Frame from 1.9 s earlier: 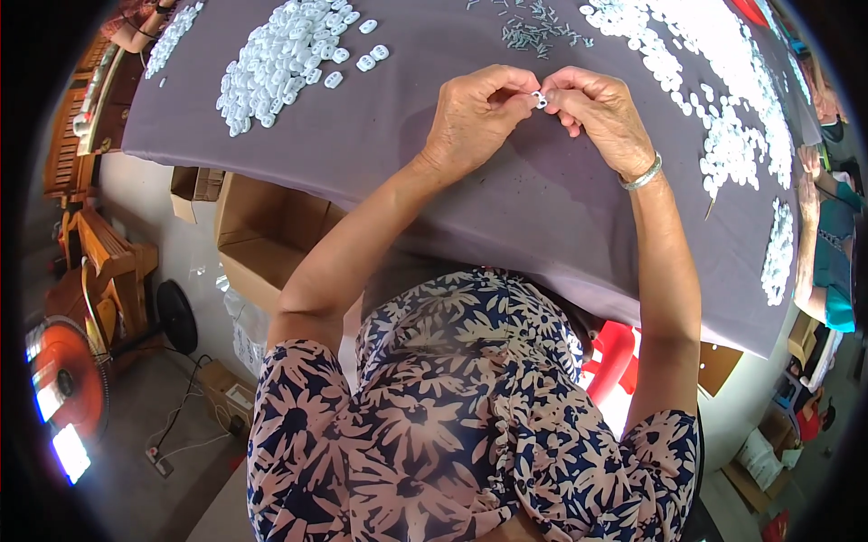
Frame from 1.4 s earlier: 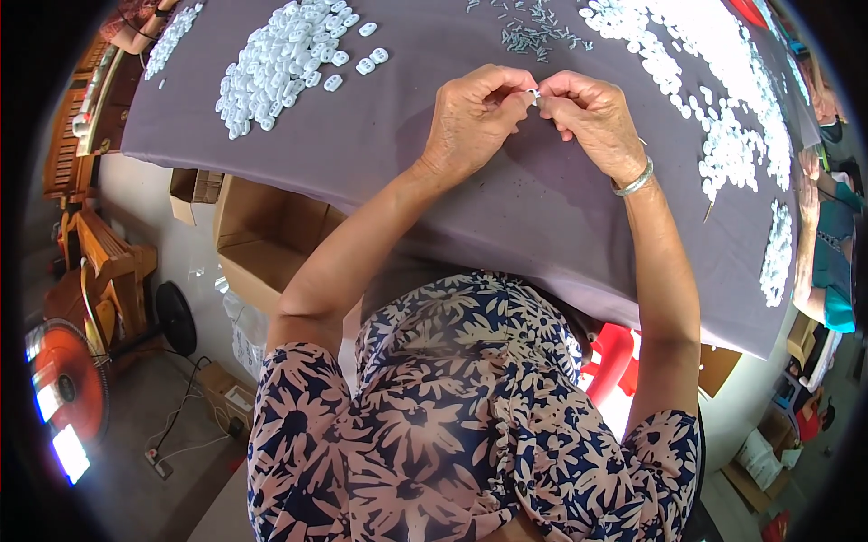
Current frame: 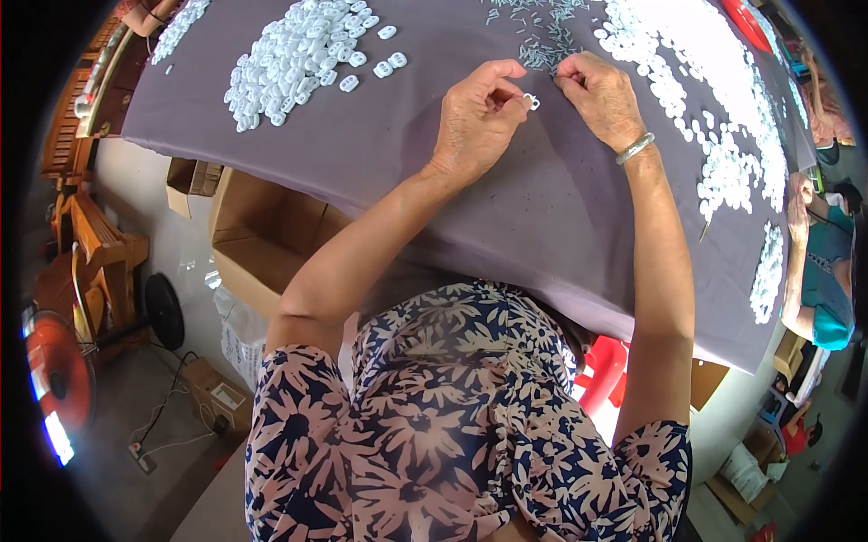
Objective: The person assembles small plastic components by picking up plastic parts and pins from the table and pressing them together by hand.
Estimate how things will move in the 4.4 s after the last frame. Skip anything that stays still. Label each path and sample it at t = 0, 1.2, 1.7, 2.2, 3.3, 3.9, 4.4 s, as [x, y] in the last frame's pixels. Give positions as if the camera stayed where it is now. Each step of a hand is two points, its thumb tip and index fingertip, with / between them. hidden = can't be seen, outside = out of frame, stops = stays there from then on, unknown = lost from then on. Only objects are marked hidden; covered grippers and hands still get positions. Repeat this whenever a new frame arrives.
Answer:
white plastic base piece with holes: [532, 102] [535, 104] [534, 113] [534, 122] stops
small grey pin: hidden hidden [574, 100] [567, 93] [536, 94] [531, 86] [566, 92]
right hand: [564, 76]/[568, 76] [590, 94]/[587, 92] [586, 94]/[584, 91] [575, 95]/[580, 95] [545, 79]/[543, 105] [542, 78]/[536, 95] [573, 90]/[578, 90]

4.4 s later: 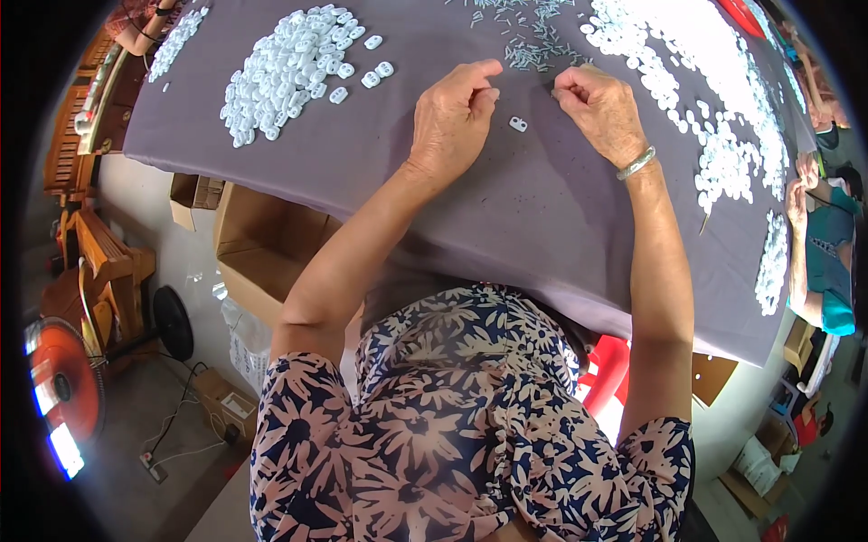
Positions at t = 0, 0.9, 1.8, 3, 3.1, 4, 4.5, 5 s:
white plastic base piece with holes: [518, 123] hidden [482, 70] [521, 106] [521, 106] [513, 101] [502, 102] [510, 107]
small grey pin: [555, 91] [516, 101] hidden [518, 101] [518, 101] [511, 97] stops
left hand: [491, 92]/[494, 75] [508, 107]/[510, 62] [478, 75]/[462, 40] [515, 109]/[507, 66] [516, 109]/[507, 65] [509, 105]/[480, 71] [500, 105]/[473, 70] [505, 106]/[483, 73]
right hand: [561, 88]/[567, 87] [525, 100]/[528, 98] [504, 113]/[501, 106] [524, 88]/[517, 93] [524, 88]/[517, 93] [514, 88]/[516, 92] [508, 87]/[513, 92] [578, 59]/[577, 64]

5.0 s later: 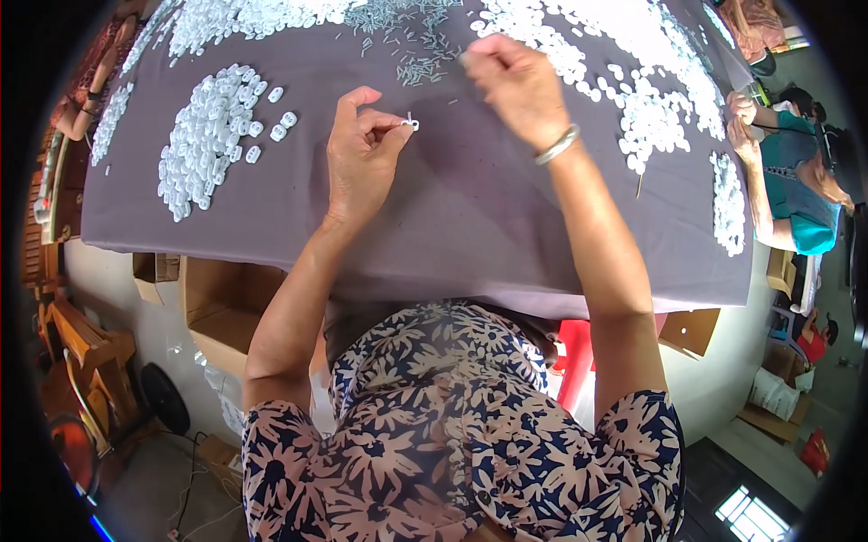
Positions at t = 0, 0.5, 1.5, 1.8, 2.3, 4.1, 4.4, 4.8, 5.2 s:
small grey pin: [410, 117] [416, 117] [419, 116] [420, 115] [424, 112] stops
white plastic cover piece with holes: hidden hidden hidden hidden [581, 94] [567, 107] [555, 108] [555, 111] [503, 93]
left hand: [408, 126]/[381, 98] [412, 127]/[389, 100] [416, 126]/[395, 99] [416, 126]/[395, 99] [417, 125]/[396, 97] [417, 125]/[399, 99] [418, 125]/[402, 98] [418, 126]/[401, 99] [424, 127]/[418, 125]
right hand: [471, 59]/[473, 64] [598, 96]/[599, 84] [591, 95]/[584, 89] [575, 96]/[579, 92] [588, 94]/[588, 93] [560, 109]/[568, 100] [576, 100]/[568, 87] [558, 113]/[565, 106] [509, 90]/[513, 89]

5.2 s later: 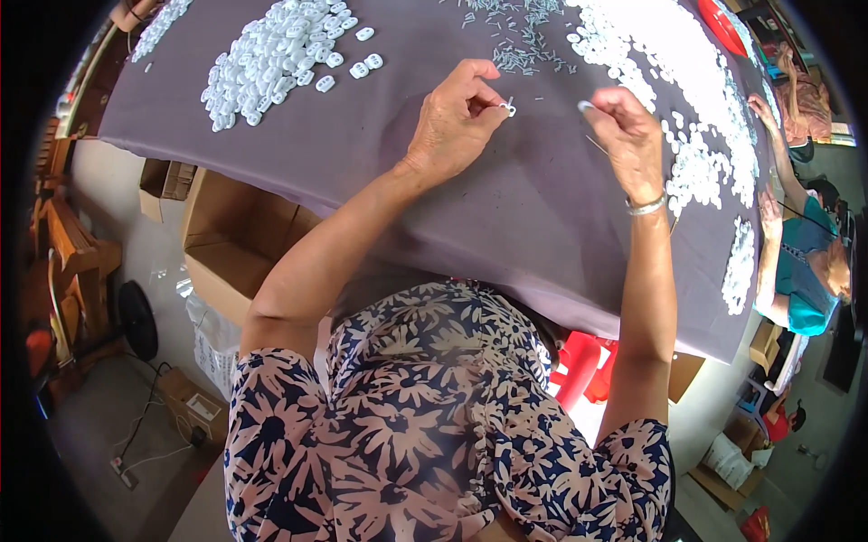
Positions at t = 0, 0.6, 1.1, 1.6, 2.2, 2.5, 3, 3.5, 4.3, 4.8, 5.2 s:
white plastic cover piece with holes: [585, 106] [514, 91] [510, 95] [511, 95] [513, 93] [512, 92] [515, 96] [513, 98] [511, 101] stops
left hand: [504, 112]/[498, 109] [503, 114]/[498, 81] [503, 114]/[498, 82] [502, 112]/[499, 81] [505, 103]/[508, 88] [503, 106]/[504, 83] [506, 109]/[512, 75] [512, 108]/[517, 72] [499, 109]/[498, 68] [505, 110]/[501, 76] [512, 111]/[504, 78]
right hand: [590, 105]/[594, 106] [525, 87]/[520, 87] [518, 92]/[516, 90] [522, 92]/[519, 88] [526, 92]/[518, 87] [525, 92]/[518, 86] [527, 94]/[520, 89] [529, 98]/[524, 98] [522, 101]/[512, 92] [513, 119]/[513, 93] [512, 121]/[511, 96]

